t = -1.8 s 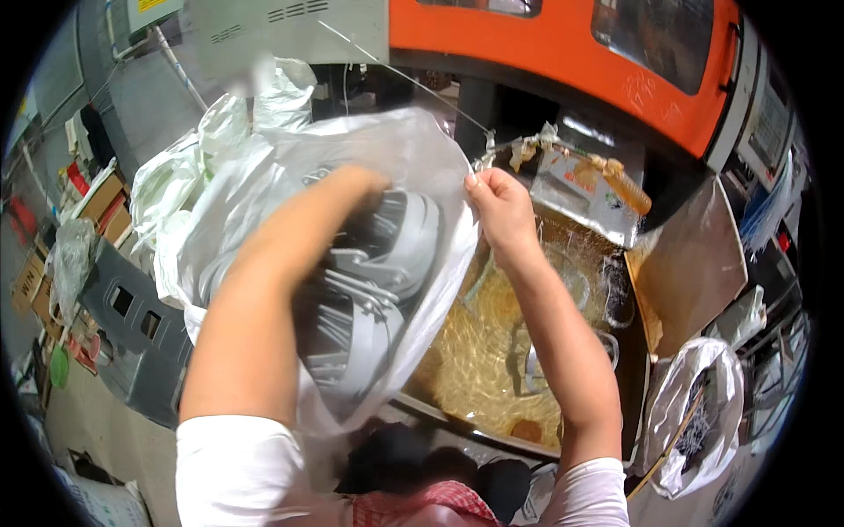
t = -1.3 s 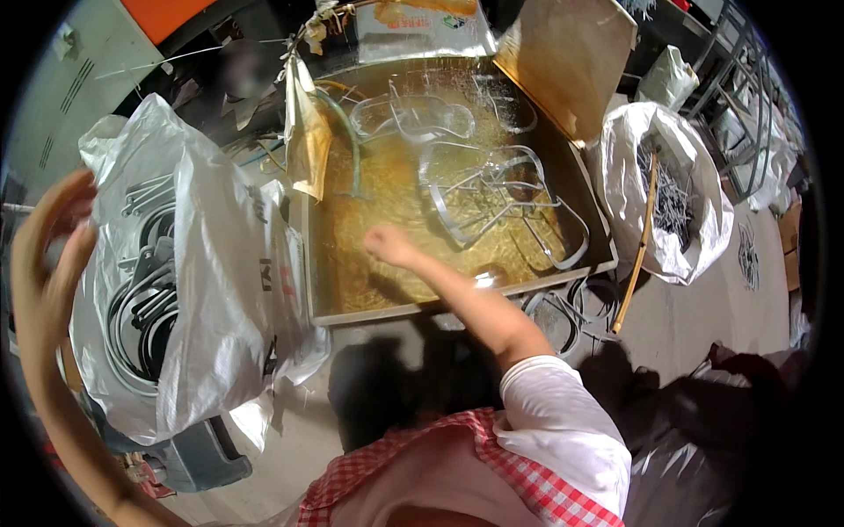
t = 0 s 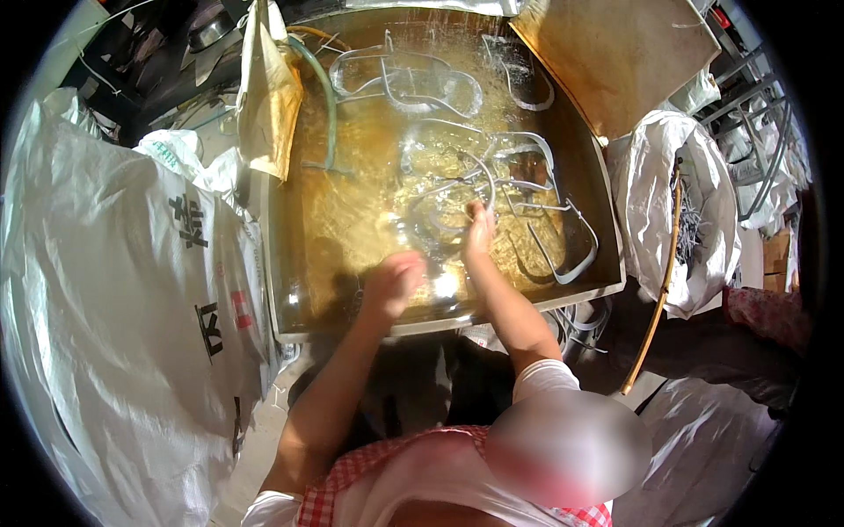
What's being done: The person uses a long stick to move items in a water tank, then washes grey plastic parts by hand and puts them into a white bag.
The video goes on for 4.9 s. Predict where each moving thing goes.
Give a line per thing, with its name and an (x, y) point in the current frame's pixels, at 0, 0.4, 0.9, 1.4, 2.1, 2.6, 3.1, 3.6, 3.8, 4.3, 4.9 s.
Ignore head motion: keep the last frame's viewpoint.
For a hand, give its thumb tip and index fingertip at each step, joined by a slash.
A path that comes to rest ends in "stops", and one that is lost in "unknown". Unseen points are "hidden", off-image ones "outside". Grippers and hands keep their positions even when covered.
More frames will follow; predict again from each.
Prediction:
stack of grey plastic handles: hidden hidden hidden hidden hidden (454, 254) (441, 219) (405, 204) (408, 241) (429, 272) (421, 286)
left hand: (418, 267)/(415, 258) (432, 281)/(431, 267) (398, 250)/(400, 248) (332, 246)/(311, 232) (391, 286)/(380, 261) (437, 303)/(436, 262) (397, 301)/(396, 296) (419, 277)/(441, 240) (427, 283)/(418, 242) (414, 327)/(410, 310) (408, 343)/(408, 317)
right hand: (479, 204)/(474, 202) (477, 226)/(462, 229) (393, 277)/(398, 267) (555, 243)/(583, 238) (560, 228)/(562, 222) (485, 234)/(486, 238) (473, 193)/(482, 198) (433, 213)/(448, 198) (437, 222)/(441, 214) (474, 203)/(456, 213) (451, 176)/(444, 184)

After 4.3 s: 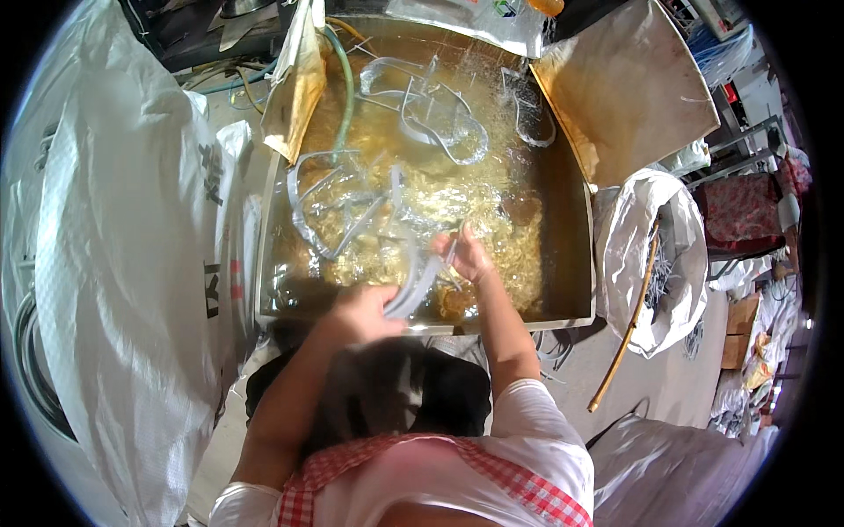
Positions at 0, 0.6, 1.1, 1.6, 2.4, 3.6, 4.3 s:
stack of grey plastic handles: (415, 279) (412, 288) (386, 220) (389, 237) (441, 234) (328, 188) (561, 225)
left hand: (401, 326)/(398, 309) (398, 338)/(402, 314) (408, 267)/(389, 249) (383, 260)/(402, 232) (347, 202)/(360, 193) (340, 221)/(327, 212) (468, 395)/(329, 324)
right hand: (464, 224)/(444, 231) (450, 194)/(442, 200) (444, 224)/(442, 219) (430, 279)/(428, 275) (458, 216)/(454, 206) (552, 249)/(552, 239) (527, 267)/(532, 198)

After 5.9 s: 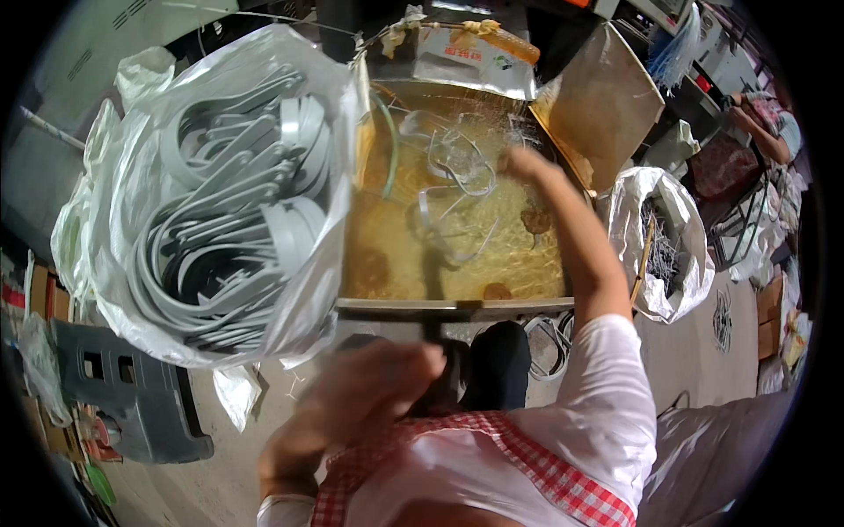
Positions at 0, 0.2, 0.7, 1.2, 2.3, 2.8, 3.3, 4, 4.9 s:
bunch of grey plastic handles: (455, 227) (455, 227) (435, 217) (415, 206) (422, 198) (407, 204) (409, 189) (419, 219) (405, 182)
left hand: (414, 385)/(426, 375) (477, 284)/(483, 274) (448, 270)/(444, 254) (428, 258)/(421, 258) (438, 248)/(424, 228) (423, 227)/(419, 221) (407, 234)/(403, 228) (409, 255)/(405, 251) (438, 222)/(420, 201)
right hand: (491, 171)/(492, 160) (489, 277)/(488, 264) (450, 247)/(468, 244) (441, 203)/(438, 211) (450, 228)/(448, 223) (447, 257)/(451, 264) (482, 244)/(465, 259) (508, 197)/(508, 188) (522, 229)/(517, 216)

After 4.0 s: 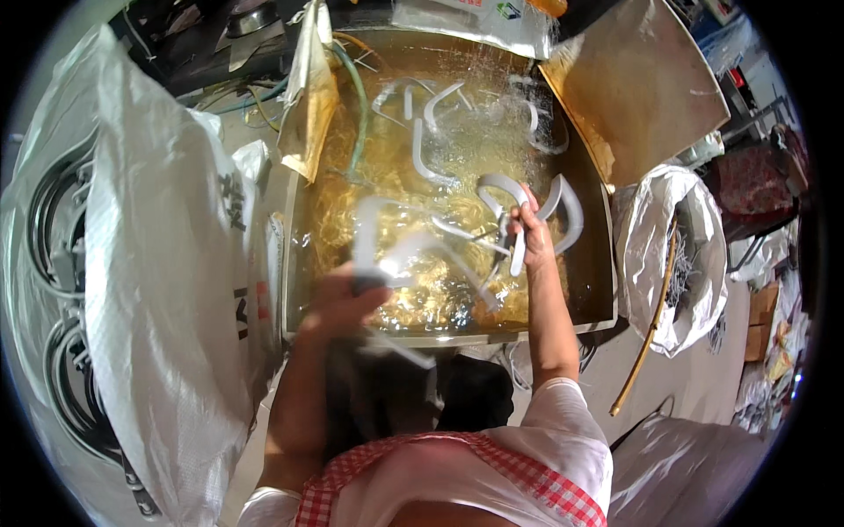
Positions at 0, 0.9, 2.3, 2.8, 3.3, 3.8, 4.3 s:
long bamboo stick: (655, 320) (655, 320) (683, 310) (691, 384) (603, 338) (567, 306) (556, 287)
bunch of grey plastic handles: (396, 250) (369, 206) (382, 264) (358, 272) stops
left hand: (382, 296)/(378, 285) (422, 258)/(399, 223) (451, 299)/(443, 265) (441, 312)/(444, 284) (422, 315)/(416, 286) (422, 321)/(417, 295) (428, 316)/(424, 290)
right hand: (524, 206)/(525, 189) (536, 247)/(532, 230) (651, 369)/(669, 353) (629, 494)/(624, 499) (596, 448)/(596, 454) (579, 380)/(579, 388) (572, 357)/(574, 365)

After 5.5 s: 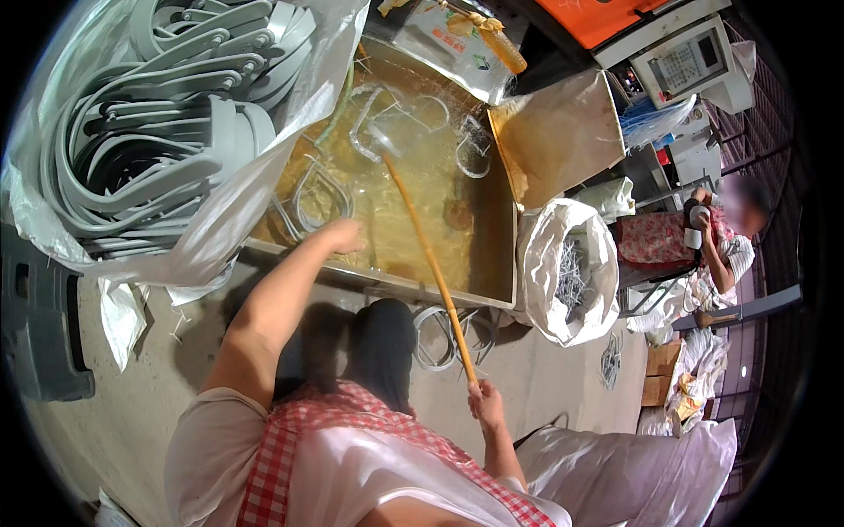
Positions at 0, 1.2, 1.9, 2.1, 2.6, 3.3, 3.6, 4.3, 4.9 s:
long bamboo stick: (434, 270) (491, 239) (505, 230) (499, 220) (501, 234) (544, 204) (504, 181) (549, 245) (604, 220)
grey plastic handles on sprue: (380, 125) (388, 120) (388, 120) (388, 120) (388, 120) (388, 120) (386, 113) (382, 151) (381, 177)
grey plastic handles on sprue: (472, 150) (480, 152) (461, 161) (458, 161) (444, 160) (439, 151) (439, 151) (439, 151) hidden
left hand: (362, 249)/(359, 228) (368, 244)/(364, 230) (365, 249)/(364, 228) (363, 247)/(360, 230) (367, 249)/(368, 228) (371, 248)/(371, 226) (370, 247)/(371, 225) (376, 255)/(381, 234) (376, 258)/(379, 239)
right hand: (470, 382)/(470, 388) (493, 323)/(498, 312) (510, 319)/(516, 309) (511, 288)/(514, 282) (534, 319)/(539, 308) (585, 261)/(585, 245) (522, 199)/(519, 185) (587, 276)/(582, 249) (632, 267)/(634, 252)

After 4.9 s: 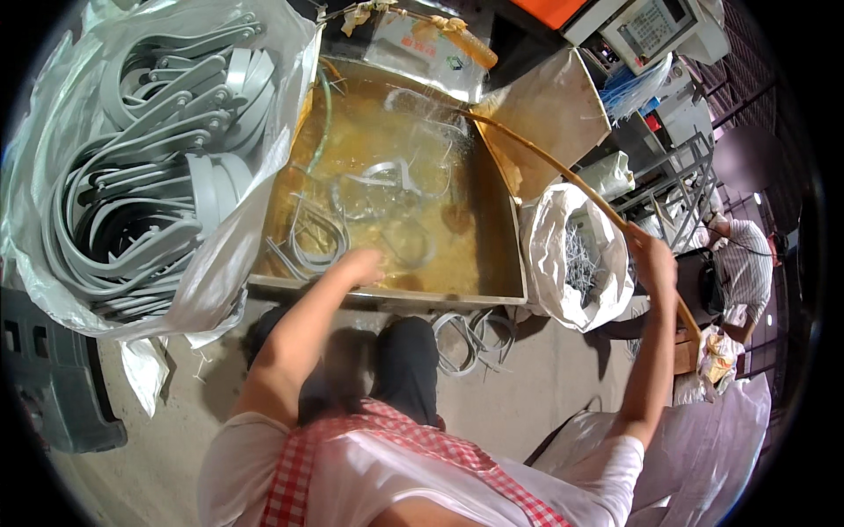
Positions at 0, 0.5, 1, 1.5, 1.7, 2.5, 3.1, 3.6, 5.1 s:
long bamboo stick: (600, 200) (551, 196) (608, 252) (541, 232) (563, 247) (613, 345) (549, 316) (534, 216) (534, 216)
left hand: (381, 276)/(380, 257) (381, 273)/(377, 258) (387, 281)/(386, 264) (381, 284)/(378, 267) (377, 283)/(373, 264) (364, 282)/(360, 262) (342, 279)/(338, 267) (326, 272)/(325, 263) (427, 269)/(421, 258)
right hand: (634, 244)/(634, 228) (567, 210)/(559, 200) (639, 274)/(634, 259) (556, 250)/(554, 240) (573, 264)/(567, 254) (631, 451)/(634, 440) (548, 332)/(551, 325) (478, 305)/(481, 299) (417, 424)/(414, 426)

